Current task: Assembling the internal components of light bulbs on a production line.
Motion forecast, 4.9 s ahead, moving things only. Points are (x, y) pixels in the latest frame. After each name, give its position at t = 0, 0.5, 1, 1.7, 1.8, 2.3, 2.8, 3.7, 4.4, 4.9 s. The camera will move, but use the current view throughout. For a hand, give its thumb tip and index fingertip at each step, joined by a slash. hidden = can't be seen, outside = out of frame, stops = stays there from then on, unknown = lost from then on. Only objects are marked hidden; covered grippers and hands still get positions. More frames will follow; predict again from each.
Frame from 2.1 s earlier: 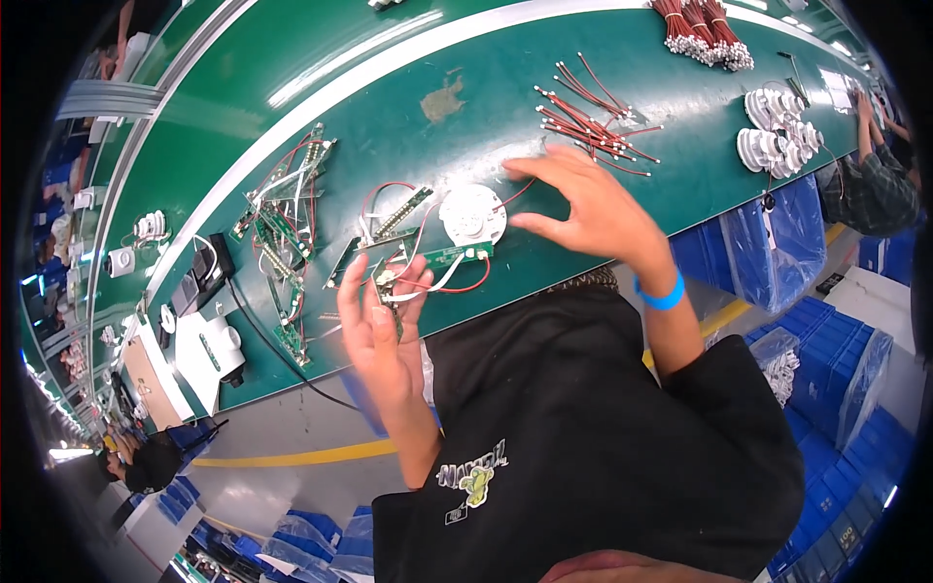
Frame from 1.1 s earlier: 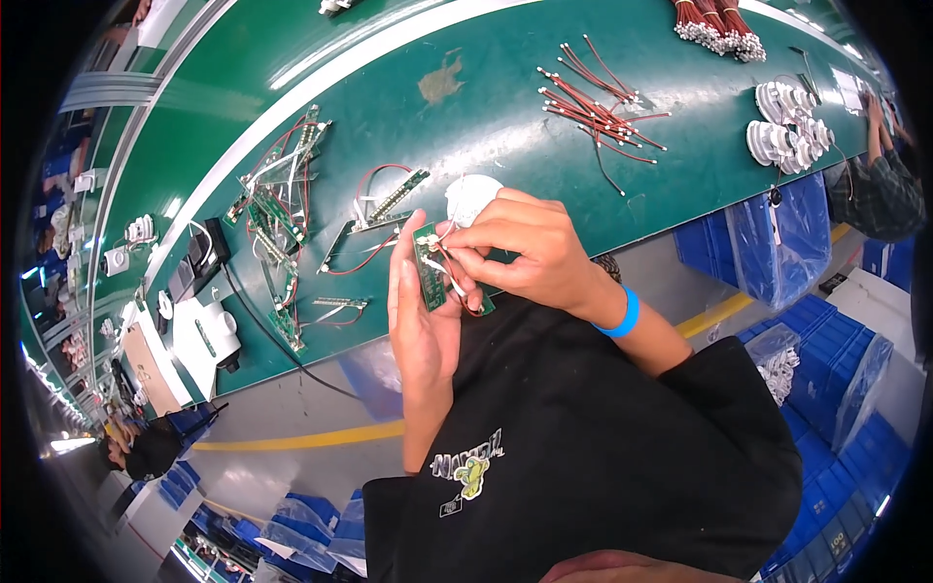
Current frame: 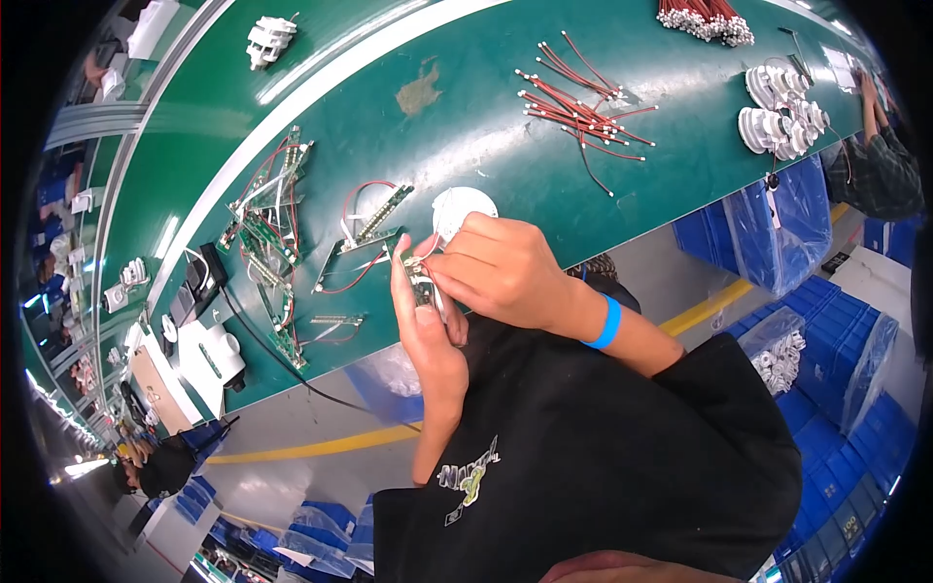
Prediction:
white round plastic housing: (462, 210) (485, 233) (289, 53) stops
white round plastic housing: (270, 41) (270, 41) (270, 41) (186, 140) (254, 147) (481, 221) (507, 211) (535, 205) stops
wired green circuit board set: (423, 281) (489, 178) (274, 30) stops
red wire with white connectors: hidden hidden hidden hidden (571, 41) (597, 69) (520, 218) (518, 220) (513, 219) (518, 213)
left hand: (419, 304)/(410, 242) (501, 236)/(483, 144) outside (172, 146)/(182, 142) (216, 184)/(252, 148) (504, 245)/(453, 209) (499, 250)/(466, 186) (495, 250)/(459, 183) (490, 249)/(450, 181) (505, 242)/(466, 183)
right hand: (449, 274)/(445, 265) (599, 180)/(545, 174) (528, 206)/(528, 195) (582, 56)/(591, 57) (574, 42)/(584, 43) (600, 71)/(597, 63) (514, 234)/(513, 233) (517, 230)/(513, 230) (513, 232)/(509, 231) (515, 222)/(516, 225)

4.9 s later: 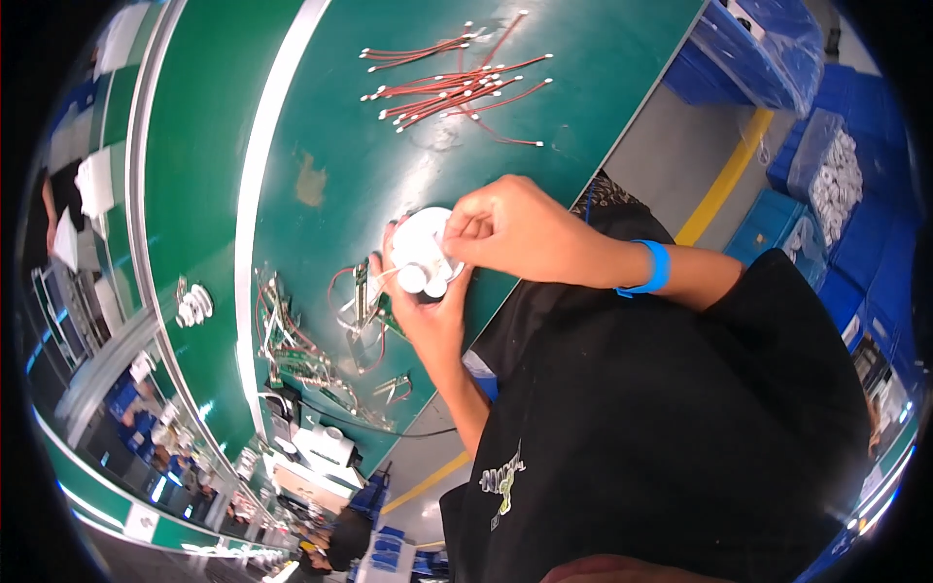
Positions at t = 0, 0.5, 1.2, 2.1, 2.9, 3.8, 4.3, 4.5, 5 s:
white round plastic housing: (426, 252) (428, 244) (431, 232) stops
wired green circuit board set: (362, 293) (362, 293) (362, 293) (368, 300) (384, 291) (360, 342) (364, 333) (371, 345) (379, 346)
red wire with white connectors: (443, 245) hidden hidden (482, 277) (482, 277) hidden hidden hidden hidden
left hand: (467, 258)/(400, 230) (459, 313)/(444, 302) (375, 293)/(335, 303) (391, 285)/(349, 284) (403, 295)/(380, 278) (333, 342)/(318, 302) (354, 332)/(339, 292) (348, 349)/(340, 297) (342, 352)/(334, 287)
right hand: (451, 249)/(460, 243) (413, 302)/(376, 297) (354, 281)/(310, 286) (346, 319)/(330, 318) (347, 311)/(337, 303) (347, 331)/(335, 336) (362, 322)/(349, 322) (366, 331)/(351, 331) (371, 330)/(355, 332)

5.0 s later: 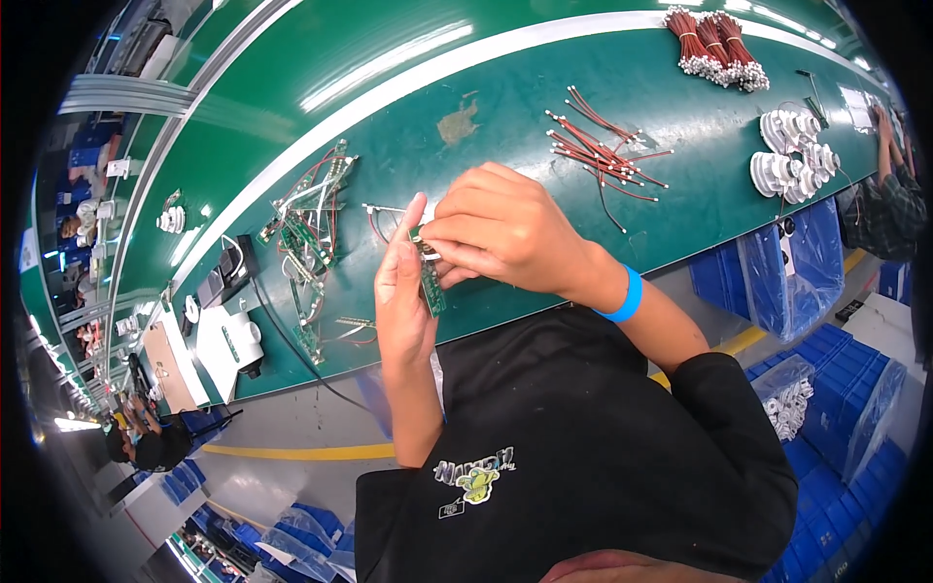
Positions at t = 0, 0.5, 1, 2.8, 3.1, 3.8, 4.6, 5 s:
white round plastic housing: (519, 226) (519, 226) (519, 226) (519, 226) (519, 226) (536, 241) outside outside
white round plastic housing: (768, 173) (768, 173) (768, 173) (768, 173) (768, 173) (768, 173) (745, 168) (573, 207)
wired green circuit board set: (429, 265) (432, 264) (424, 251) (491, 280) (494, 286) (511, 213) (392, 37) (392, 37)
left hand: (400, 242)/(419, 201) (384, 244)/(416, 198) (402, 244)/(383, 199) (449, 258)/(481, 225) (474, 280)/(477, 234) (537, 271)/(506, 173) (450, 126)/(435, 96) (436, 253)/(428, 230)
right hand: (442, 245)/(437, 233) (446, 245)/(441, 237) (468, 222)/(454, 179) (505, 271)/(510, 262) (498, 281)/(503, 272) (590, 228)/(572, 219) (734, 168)/(771, 147) (568, 236)/(589, 165)

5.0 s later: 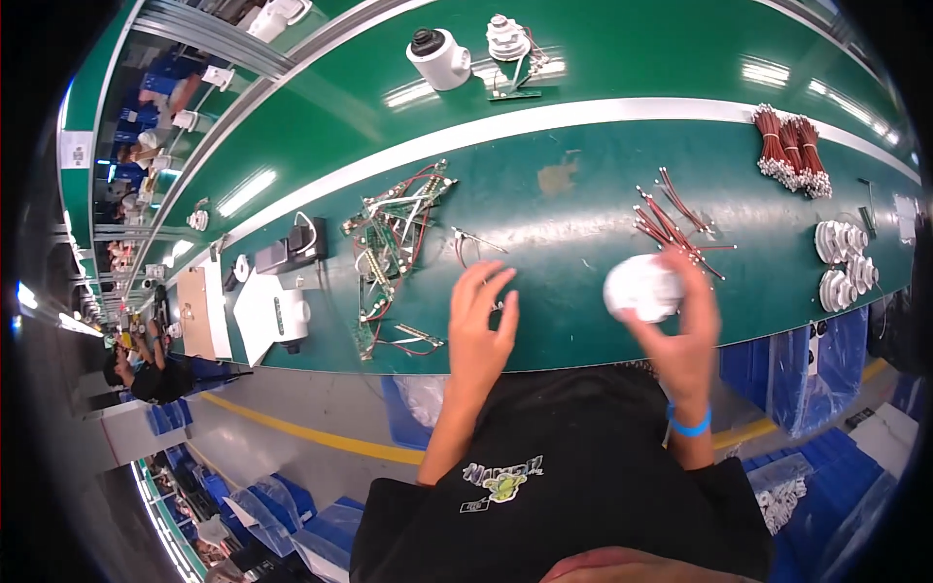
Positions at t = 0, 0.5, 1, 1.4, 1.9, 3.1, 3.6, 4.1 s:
white round plastic housing: (641, 289) (565, 294) stops
wired green circuit board set: (474, 251) (474, 251) (474, 251) (497, 227) (479, 214) (505, 240) (516, 223) (520, 237)
left hand: (510, 294)/(508, 272) (494, 321)/(475, 280) (490, 313)/(484, 272) (497, 284)/(503, 257) (413, 245)/(436, 221) (483, 248)/(513, 234) (492, 250)/(518, 231) (507, 263)/(512, 250)
right hand: (630, 313)/(666, 256) (626, 293)/(646, 259) (620, 265)/(624, 248) (594, 266)/(594, 236) (586, 222)/(591, 193) (530, 266)/(525, 251) (541, 280)/(533, 254) (533, 293)/(528, 260)

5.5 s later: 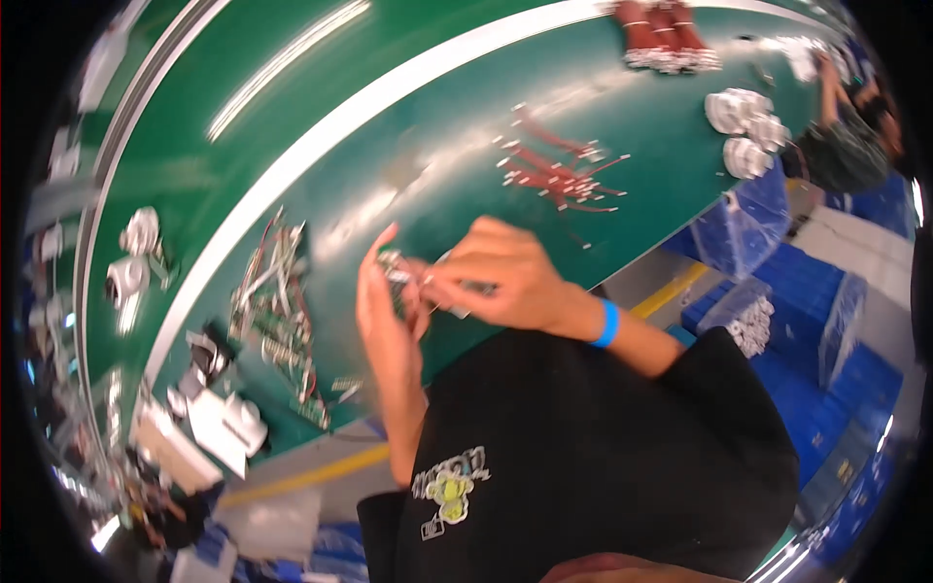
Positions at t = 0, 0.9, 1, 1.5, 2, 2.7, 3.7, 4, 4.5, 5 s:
white round plastic housing: (449, 284) hidden hidden hidden (497, 254) (162, 102) stops
white round plastic housing: (726, 111) (726, 111) (726, 111) (726, 111) (726, 111) (728, 108) (428, 259) (440, 252) stops
wired green circuit board set: (399, 277) (423, 279) (423, 279) (426, 276) (432, 253) (263, 83) stops
wired green circuit board set: hidden hidden hidden hidden hidden hidden (260, 291) (252, 306) (239, 309) (254, 298)
wired green circuit board set: hidden hidden hidden hidden hidden hidden hidden hidden (319, 246) (309, 284)
left hand: (368, 263)/(388, 232) (398, 260)/(419, 231) (400, 260)/(418, 231) (404, 257)/(418, 228) (496, 291)/(423, 220) (386, 126)/(322, 91) (247, 298)/(246, 288) (252, 320)/(243, 300) (234, 322)/(230, 299) (237, 325)/(243, 297)
right hand: (444, 280)/(440, 274) (443, 261)/(440, 255) (440, 265)/(439, 259) (437, 266)/(440, 260) (510, 257)/(489, 235) (709, 96)/(741, 105) (482, 270)/(441, 216) (488, 269)/(460, 209) (471, 285)/(448, 216) (418, 292)/(378, 234)

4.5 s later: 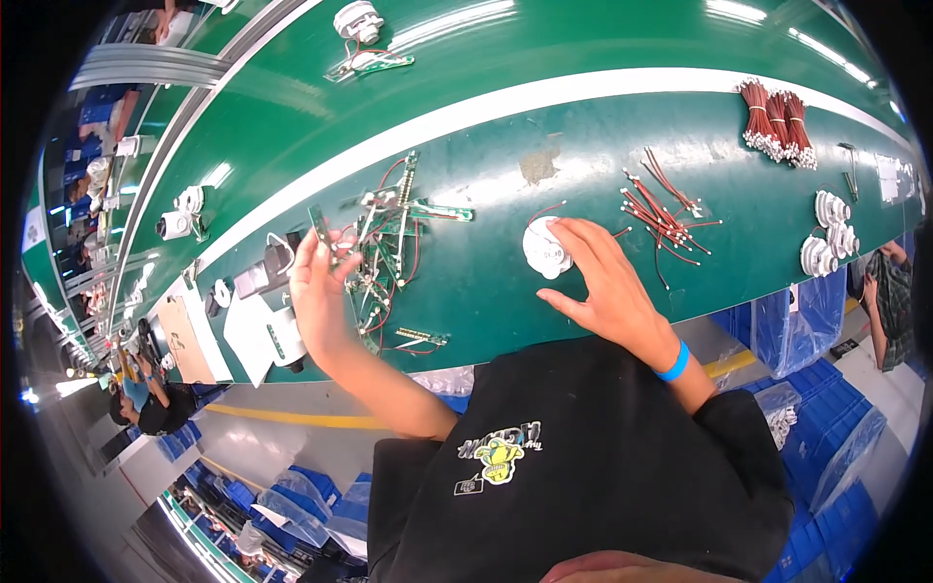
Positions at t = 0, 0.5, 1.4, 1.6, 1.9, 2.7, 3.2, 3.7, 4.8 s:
wired green circuit board set: (327, 239) (351, 233) (373, 226) (374, 227) (389, 229) (407, 247) (424, 239) (427, 257) (492, 312)
wired green circuit board set: (423, 213) (406, 240) (431, 242) (430, 261) (436, 262) (494, 285) (509, 233) (504, 209) (485, 193)
left hand: (318, 247)/(321, 227) (325, 249)/(340, 227) (354, 240)/(371, 227) (362, 239)/(370, 222) (378, 238)/(391, 205) (380, 248)/(379, 221) (404, 249)/(399, 215) (380, 257)/(391, 224) (444, 328)/(438, 289)
right hand: (550, 293)/(554, 225) (506, 281)/(492, 217) (468, 258)/(474, 248) (471, 281)/(475, 262) (470, 288)/(476, 277) (486, 249)/(480, 265) (529, 192)/(510, 202) (496, 204)/(500, 192) (564, 312)/(540, 305)

